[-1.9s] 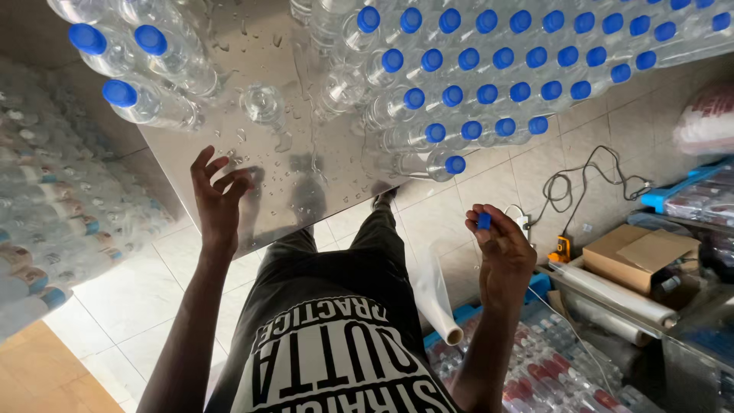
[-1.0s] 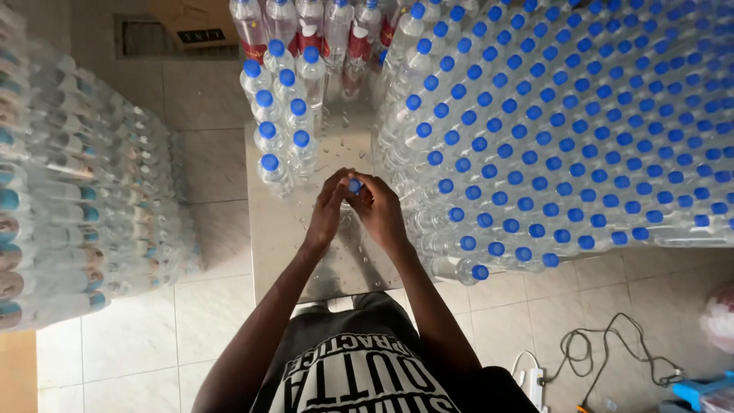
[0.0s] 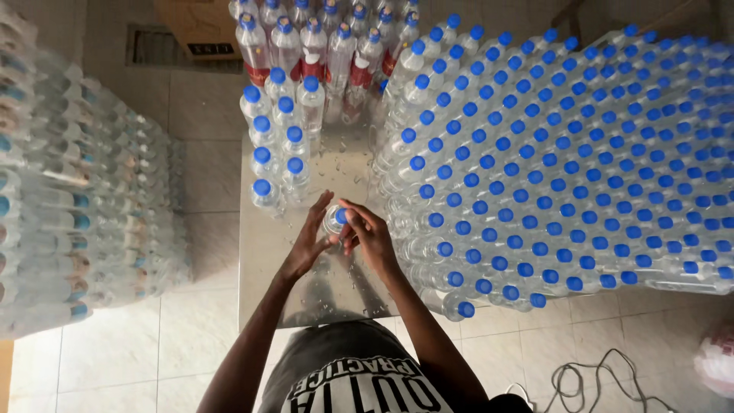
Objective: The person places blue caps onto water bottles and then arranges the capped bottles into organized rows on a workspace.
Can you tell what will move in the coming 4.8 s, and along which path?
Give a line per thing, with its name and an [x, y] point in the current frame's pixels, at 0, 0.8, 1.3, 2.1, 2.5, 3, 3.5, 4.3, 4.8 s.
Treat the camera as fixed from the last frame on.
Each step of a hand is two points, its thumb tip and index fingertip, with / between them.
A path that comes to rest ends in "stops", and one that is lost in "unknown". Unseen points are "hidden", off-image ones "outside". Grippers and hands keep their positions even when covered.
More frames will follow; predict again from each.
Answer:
blue bottle cap: [342, 216] [357, 250] [355, 284] [378, 255] [324, 212] [315, 189] stops
clear water bottle: [335, 223] [340, 253] [325, 300] [324, 281] [319, 225] [314, 202] stops
left hand: [341, 239]/[328, 191] [341, 273]/[347, 238] [336, 329]/[344, 300] [339, 282]/[341, 244] [336, 238]/[301, 205] [316, 218]/[252, 197] [314, 214]/[258, 194] stops
right hand: [349, 214]/[340, 203] [361, 257]/[359, 239] [345, 293]/[356, 274] [370, 237]/[384, 263] [314, 217]/[319, 207] [371, 143]/[376, 146] [378, 100]/[378, 82] [368, 116]/[370, 97] [372, 116]/[368, 96]

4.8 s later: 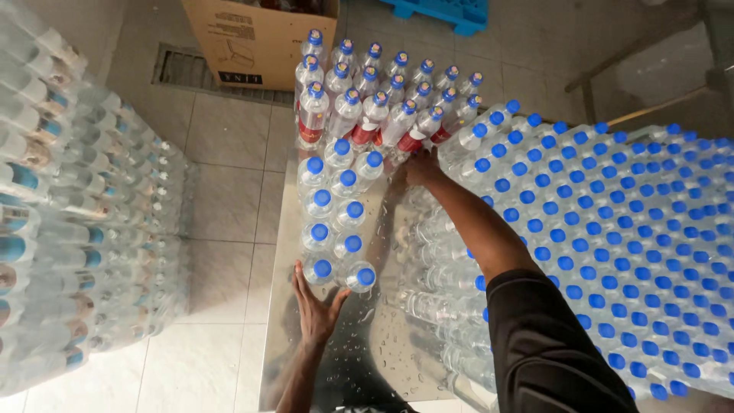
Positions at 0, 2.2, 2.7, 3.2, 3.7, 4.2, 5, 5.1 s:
clear water bottle: hidden hidden hidden hidden [484, 384] [462, 336] [434, 397] [440, 395]
right hand: [408, 178]/[405, 156] outside outside outside/[693, 410] [511, 395]/[510, 373] [489, 334]/[489, 317] outside/[456, 387] outside/[461, 388]

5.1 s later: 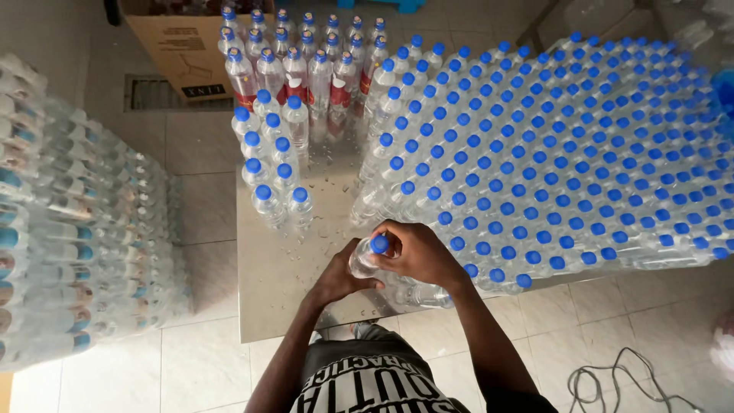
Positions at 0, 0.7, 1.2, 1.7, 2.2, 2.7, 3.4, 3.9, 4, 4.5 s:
blue bottle cap: [299, 194] [299, 194] [299, 194] [299, 194] [299, 194] [299, 194] [299, 194] [310, 189] [312, 185] [334, 153]
clear water bottle: [300, 212] [300, 212] [300, 212] [300, 212] [300, 212] [300, 212] [300, 212] [310, 203] [313, 200] [329, 171]
clear water bottle: [367, 257] [362, 293] [325, 339] [302, 311] [303, 264] [273, 254] [251, 203] stops
left hand: [386, 289]/[375, 245] [357, 317]/[368, 283] [318, 370]/[349, 349] [321, 324]/[323, 305] [304, 280]/[293, 248] [293, 261]/[268, 232] [274, 216]/[239, 186] [289, 214]/[228, 184] [291, 214]/[231, 184] [287, 212]/[239, 186]
right hand: [374, 260]/[375, 239] [398, 285]/[414, 302] [376, 355]/[382, 314] [338, 242]/[360, 252] [325, 225]/[327, 227] [264, 255]/[270, 243] [335, 282]/[339, 248] [296, 218]/[310, 199] [299, 214]/[310, 196] [315, 183]/[338, 163]

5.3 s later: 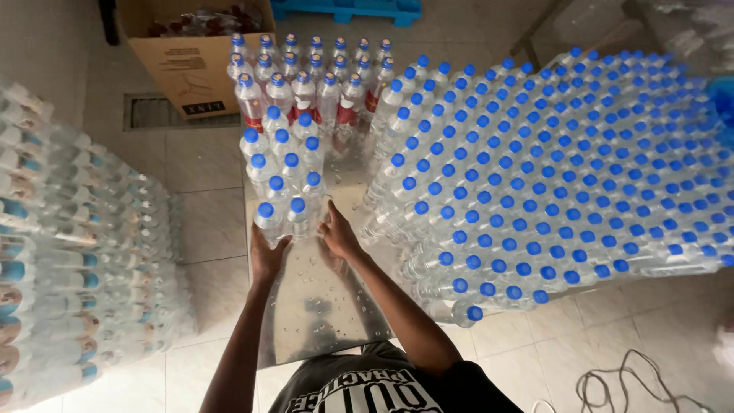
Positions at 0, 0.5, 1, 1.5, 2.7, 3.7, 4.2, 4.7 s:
clear water bottle: hidden [410, 244] [411, 261] [408, 276] [343, 259] [332, 271] [398, 341] [523, 387]
left hand: [293, 235]/[257, 214] [374, 261]/[355, 223] [395, 279]/[383, 248] [400, 296]/[393, 263] [359, 275]/[339, 253] [359, 284]/[339, 262] [412, 353]/[409, 302] [509, 395]/[506, 360]
right hand: [319, 225]/[328, 202] [432, 234]/[437, 223] [419, 305]/[416, 294] [438, 261]/[442, 252] [430, 258]/[427, 240] [401, 264]/[391, 251] [439, 285]/[414, 273] [515, 304]/[510, 304]

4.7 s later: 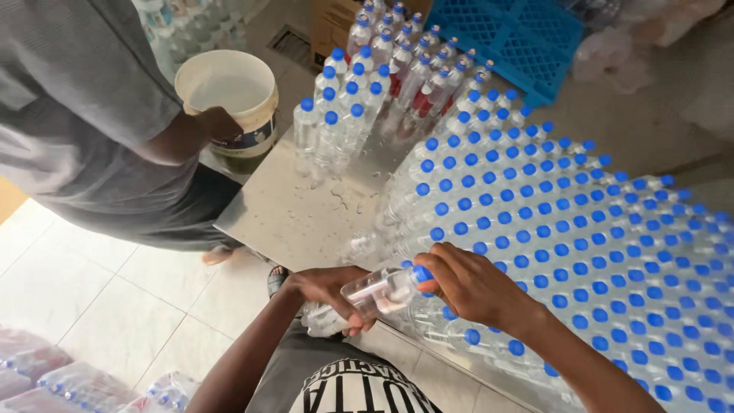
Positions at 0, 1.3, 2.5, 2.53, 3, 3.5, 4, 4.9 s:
clear water bottle: [367, 298] [271, 208] [284, 191] [285, 189] [284, 162] [282, 139] stops
clear water bottle: hidden hidden hidden hidden hidden hidden [408, 181] [328, 202]
left hand: [359, 325]/[382, 314] [266, 253]/[299, 217] [291, 208]/[310, 181] [296, 215]/[309, 181] [304, 194]/[298, 163] [299, 164]/[288, 131] [280, 168]/[257, 138] [330, 219]/[325, 198]
right hand: [426, 280]/[418, 267] [333, 212]/[348, 244] [356, 182]/[361, 202] [352, 177]/[358, 202] [288, 159]/[300, 152] [359, 142]/[366, 142] [422, 174]/[433, 170] [388, 205]/[398, 186]

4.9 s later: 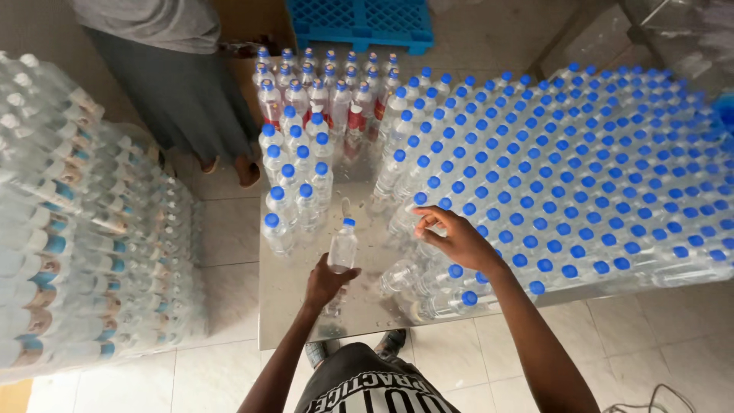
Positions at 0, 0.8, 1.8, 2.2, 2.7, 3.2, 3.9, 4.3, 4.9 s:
clear water bottle: [341, 255] [347, 259] [372, 295] [368, 307] [368, 339] [358, 332] [327, 256] [312, 237] [309, 240]
left hand: [362, 272]/[340, 255] [368, 283]/[354, 256] [366, 333]/[370, 282] [362, 349]/[376, 304] [352, 379]/[388, 358] [361, 366]/[376, 337] [337, 277]/[302, 248] [300, 260]/[268, 240] [299, 293]/[299, 290]
right hand: [417, 235]/[412, 214] [408, 262]/[402, 233] [401, 259]/[433, 310] [410, 301]/[417, 289] [416, 348]/[418, 308] [382, 272]/[416, 290] [318, 248]/[321, 239] [306, 230]/[307, 221] [411, 192]/[410, 182]

